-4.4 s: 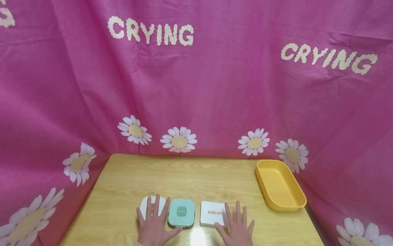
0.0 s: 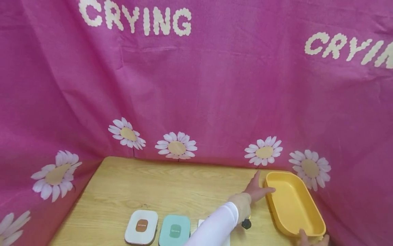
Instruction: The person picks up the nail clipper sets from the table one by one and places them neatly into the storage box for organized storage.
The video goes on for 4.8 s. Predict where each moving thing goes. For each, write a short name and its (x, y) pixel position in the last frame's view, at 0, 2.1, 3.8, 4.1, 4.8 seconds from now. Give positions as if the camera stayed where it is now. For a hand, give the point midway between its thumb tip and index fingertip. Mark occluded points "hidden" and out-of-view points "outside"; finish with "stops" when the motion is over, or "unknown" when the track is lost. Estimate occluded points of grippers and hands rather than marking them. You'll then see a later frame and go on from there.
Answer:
yellow storage box: (295, 204) (282, 205) (259, 197) (255, 196) (246, 193)
left hand: (266, 177) (255, 182) unknown

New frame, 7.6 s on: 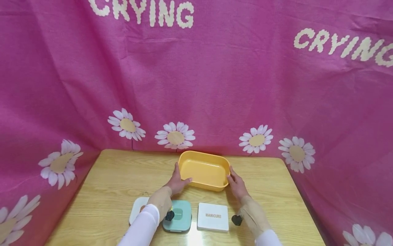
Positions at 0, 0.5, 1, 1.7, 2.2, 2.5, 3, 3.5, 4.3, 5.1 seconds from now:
yellow storage box: (204, 171) (198, 171) (195, 171) (189, 173) (188, 174) stops
left hand: (186, 168) (180, 169) (177, 170) (172, 172) (171, 174) (170, 175) (171, 175) (171, 175) (170, 175) (164, 177)
right hand: (230, 168) (224, 168) (221, 168) (217, 168) (216, 169) (215, 169) (215, 169) (215, 169) (215, 169) (205, 170)

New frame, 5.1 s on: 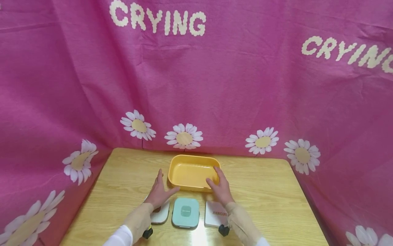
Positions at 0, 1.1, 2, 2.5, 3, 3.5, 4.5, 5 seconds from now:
white nail clipper case with brown label: (159, 213) (159, 213) (159, 213) (157, 202) stops
left hand: (173, 176) (166, 196) (163, 202) (162, 203) (162, 204) (161, 204) (160, 204) (160, 190)
right hand: (212, 170) (184, 188) (172, 200) (168, 205) (166, 205) (164, 205) (162, 205) (166, 204)

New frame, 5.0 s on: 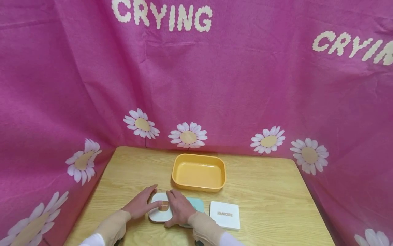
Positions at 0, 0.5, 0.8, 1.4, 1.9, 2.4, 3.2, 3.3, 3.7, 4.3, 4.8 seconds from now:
white nail clipper case with brown label: (161, 207) (164, 207) (163, 208) (167, 207) (173, 207) (180, 206) (194, 195) (196, 194) (205, 184) (211, 178) (213, 174)
left hand: (164, 189) (171, 171) (175, 168) (180, 164) stops
right hand: (169, 204) (170, 205) (170, 205) (174, 205) (180, 204) (186, 203) (199, 193) (201, 191) (209, 184) (215, 177) (216, 173)

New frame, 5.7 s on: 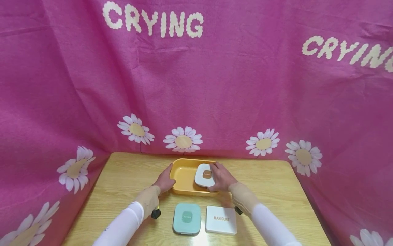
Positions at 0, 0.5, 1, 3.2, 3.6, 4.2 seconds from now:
right hand: (211, 175) (209, 179) (212, 180) (211, 175) (206, 169) (198, 184)

